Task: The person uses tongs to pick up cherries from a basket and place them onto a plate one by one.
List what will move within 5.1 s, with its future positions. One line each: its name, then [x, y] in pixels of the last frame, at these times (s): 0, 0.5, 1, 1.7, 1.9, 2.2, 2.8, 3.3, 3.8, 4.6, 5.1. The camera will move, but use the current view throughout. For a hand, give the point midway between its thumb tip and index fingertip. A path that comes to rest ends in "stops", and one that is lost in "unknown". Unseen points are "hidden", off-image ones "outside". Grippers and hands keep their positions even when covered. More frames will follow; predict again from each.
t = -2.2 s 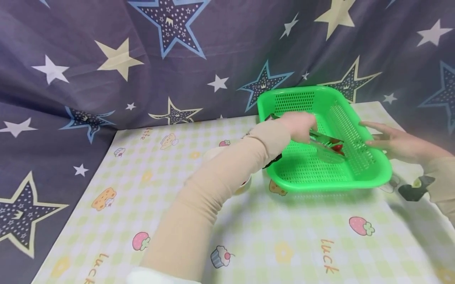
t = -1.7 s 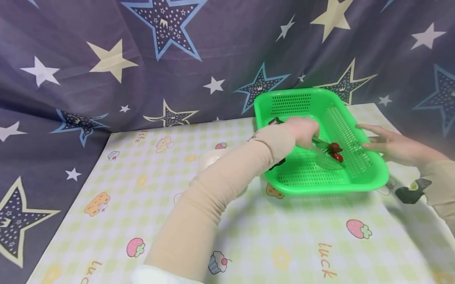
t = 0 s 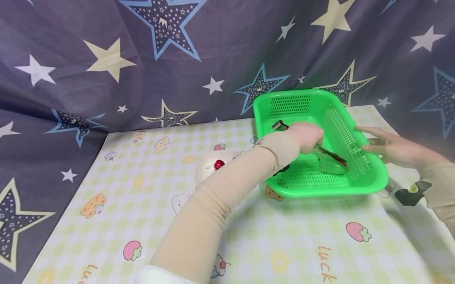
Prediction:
metal tongs: [316, 147] [313, 140] [308, 136] [283, 130] [272, 130] [257, 131] [221, 146] [198, 156] [179, 169] [172, 173] [174, 173]
red cherry: [342, 163] [347, 155] [344, 151] [328, 138] [316, 134] [301, 129] [264, 138] [237, 142] [218, 152] [207, 162] [207, 169]
left hand: [310, 145] [309, 141] [304, 138] [278, 131] [267, 129] [250, 130] [216, 147] [194, 156] [176, 167] [171, 171] [173, 173]

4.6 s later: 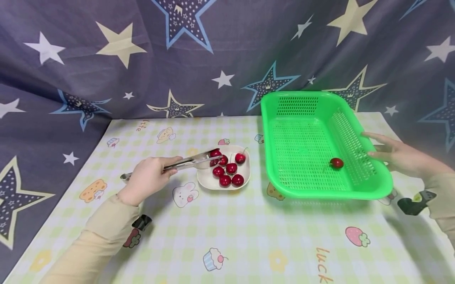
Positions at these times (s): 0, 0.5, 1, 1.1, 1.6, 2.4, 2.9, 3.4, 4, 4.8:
metal tongs: [176, 165] [179, 166] [177, 165] [177, 166] [178, 165] [195, 159] [225, 147] [262, 133] [284, 126] [308, 128]
red cherry: [215, 156] [215, 163] [213, 169] stops
left hand: [175, 164] [177, 165] [174, 164] [174, 165] [172, 165] [193, 158] [221, 145] [254, 133] [277, 126] [302, 127]

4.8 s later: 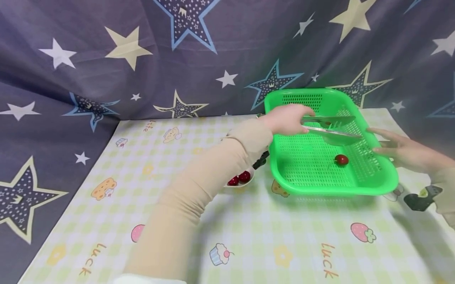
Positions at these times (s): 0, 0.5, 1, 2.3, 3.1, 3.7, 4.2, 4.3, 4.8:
metal tongs: [311, 125] [321, 131] [319, 137] [320, 142] [320, 138] [319, 130] [317, 122] [313, 119] [287, 113]
red cherry: [342, 160] [342, 160] [342, 160] [339, 150] [343, 148] [345, 139] [347, 130] [345, 127] [327, 115]
left hand: [306, 124] [312, 129] [312, 136] [315, 142] [316, 137] [313, 129] [311, 123] [309, 121] [282, 114]

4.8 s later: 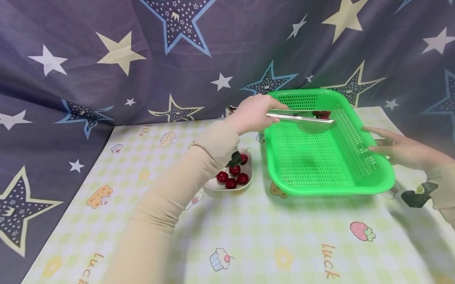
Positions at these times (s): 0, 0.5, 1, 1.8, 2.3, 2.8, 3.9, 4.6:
metal tongs: [283, 115] [260, 117] [226, 134] [197, 156] [187, 161] [186, 162] [173, 165] [155, 159]
red cherry: [322, 116] [302, 111] [268, 126] [236, 148] [225, 156] [224, 165] stops
left hand: [278, 116] [252, 117] [219, 133] [193, 155] [186, 159] [185, 162] [168, 163] [151, 159]

